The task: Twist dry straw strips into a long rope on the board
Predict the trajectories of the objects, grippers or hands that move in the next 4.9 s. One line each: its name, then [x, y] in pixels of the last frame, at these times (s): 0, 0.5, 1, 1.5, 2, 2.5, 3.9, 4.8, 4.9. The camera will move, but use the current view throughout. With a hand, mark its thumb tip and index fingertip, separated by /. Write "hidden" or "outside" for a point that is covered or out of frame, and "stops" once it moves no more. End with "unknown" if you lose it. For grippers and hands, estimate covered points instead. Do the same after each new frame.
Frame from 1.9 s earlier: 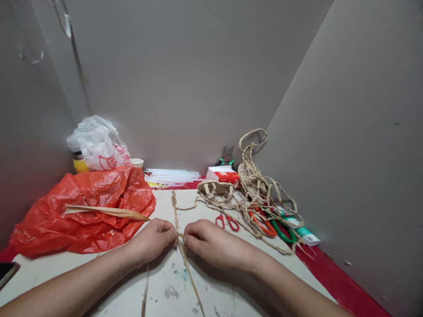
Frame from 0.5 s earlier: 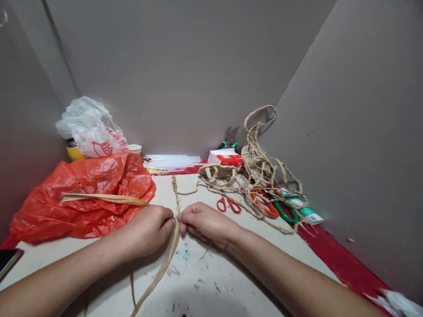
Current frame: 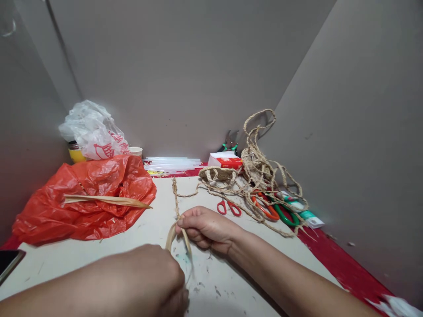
left hand: [183, 279]/[168, 288] [180, 223]/[181, 234] [180, 225]/[177, 237] [185, 227]/[180, 235] [185, 223]/[178, 230] [178, 227]/[170, 242] [180, 226]/[176, 238] [183, 228]/[173, 231] [182, 227]/[172, 230]
right hand: [178, 225]/[177, 232] [179, 227]/[182, 235] [186, 228]/[194, 239] [182, 266]/[191, 276] [175, 218]/[184, 235] [181, 227]/[181, 238] [183, 234]/[182, 242] [181, 243]/[195, 255] [182, 213]/[188, 228]

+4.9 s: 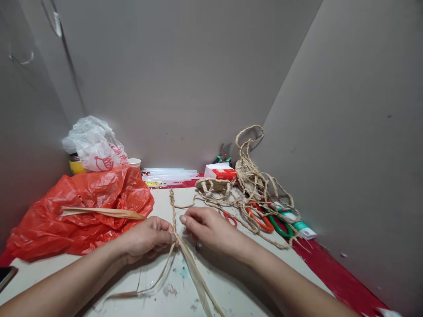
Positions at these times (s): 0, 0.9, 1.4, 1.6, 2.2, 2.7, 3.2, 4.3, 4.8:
braided straw rope: [174, 225] [173, 226] [174, 227] [174, 227] [175, 227] [175, 228] [181, 230] [169, 233] [168, 235]
left hand: [180, 239]/[170, 243] [174, 243]/[170, 257] [179, 286]/[174, 303] [170, 223]/[172, 230] [178, 238]/[173, 249] [178, 244]/[170, 251] [184, 241]/[175, 247] [173, 252]/[179, 258] [164, 236]/[163, 240]
right hand: [180, 225]/[186, 240] [179, 243]/[180, 253] [176, 242]/[175, 250] [177, 239]/[178, 247] [178, 247]/[180, 257] [182, 254]/[183, 268] [187, 292]/[190, 305] [171, 250]/[176, 263] [166, 250]/[172, 260]

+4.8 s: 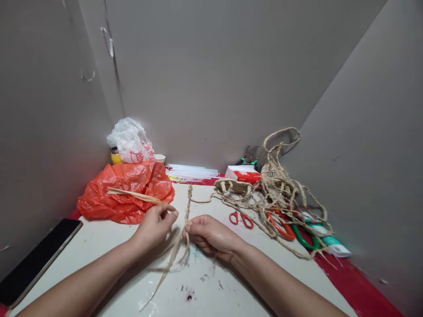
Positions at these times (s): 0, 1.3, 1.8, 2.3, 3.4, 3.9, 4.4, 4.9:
braided straw rope: [187, 218] [186, 226] hidden hidden [183, 211] [181, 210] stops
bunch of dry straw strips: [139, 196] [139, 196] [127, 185] [197, 265] [193, 273] [193, 272] [191, 277] [188, 276]
left hand: [183, 218]/[182, 222] [189, 230]/[190, 235] unknown
right hand: [184, 229]/[189, 237] [159, 206]/[156, 211] [125, 186]/[125, 190] [181, 241]/[190, 238] [182, 244]/[186, 249] [182, 243]/[184, 250] [178, 244]/[181, 250] [180, 240]/[182, 244]

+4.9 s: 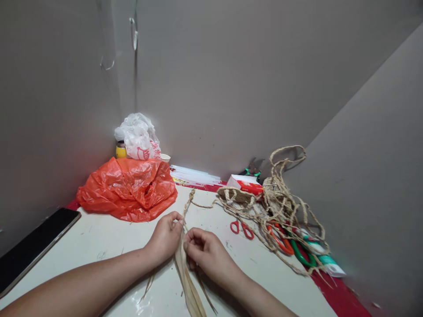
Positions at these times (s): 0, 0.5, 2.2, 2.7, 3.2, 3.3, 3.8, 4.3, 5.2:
bunch of dry straw strips: [186, 280] [194, 278] [135, 182] stops
flat pale straw strip: hidden hidden [174, 225] [226, 282] [189, 281] [189, 282] [185, 292] [186, 285] [184, 293]
right hand: [184, 243]/[186, 247] [190, 237]/[188, 235] [148, 182]/[141, 190] [197, 244]/[190, 243] [179, 239]/[182, 230] [180, 241]/[180, 229] [184, 251]/[178, 230] [186, 245]/[183, 227] [187, 252]/[178, 232]

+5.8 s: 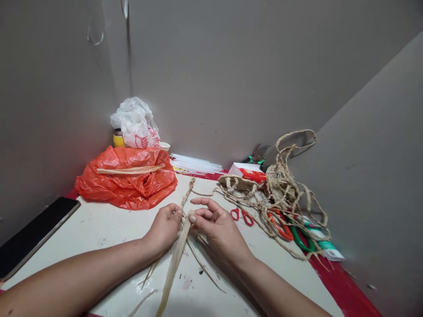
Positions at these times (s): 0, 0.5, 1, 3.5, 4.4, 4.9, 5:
braided straw rope: [185, 200] [184, 199] [184, 199] hidden [184, 212] stops
flat pale straw strip: [174, 264] [179, 272] [174, 276] [142, 178] [120, 187] stops
right hand: [190, 217]/[192, 205] [179, 232]/[184, 228] [179, 237]/[182, 242] [140, 173]/[143, 161] [191, 219]/[194, 223] [198, 209]/[195, 213] [198, 209]/[196, 212]

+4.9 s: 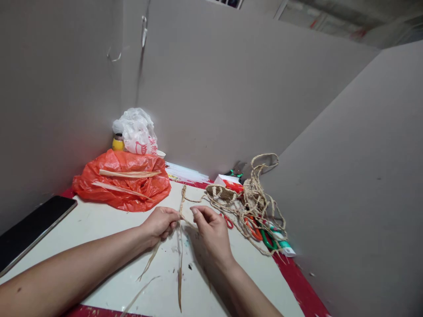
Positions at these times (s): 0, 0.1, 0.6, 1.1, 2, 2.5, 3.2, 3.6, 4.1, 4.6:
left hand: [184, 216]/[181, 220] [184, 216]/[181, 220] [188, 216]/[185, 220] [188, 213]/[184, 218] [190, 213]/[186, 221] [188, 213]/[183, 214] [190, 216]/[187, 218] [187, 220]/[190, 225] [186, 225]/[190, 227] [182, 213]/[183, 209]
right hand: [194, 210]/[191, 214] [194, 210]/[191, 213] [194, 215]/[191, 215] [192, 216]/[190, 216] [184, 223]/[179, 227] [178, 227]/[177, 243] [183, 214]/[184, 227] [183, 218]/[188, 229] [184, 221]/[192, 231] [184, 221]/[183, 229]

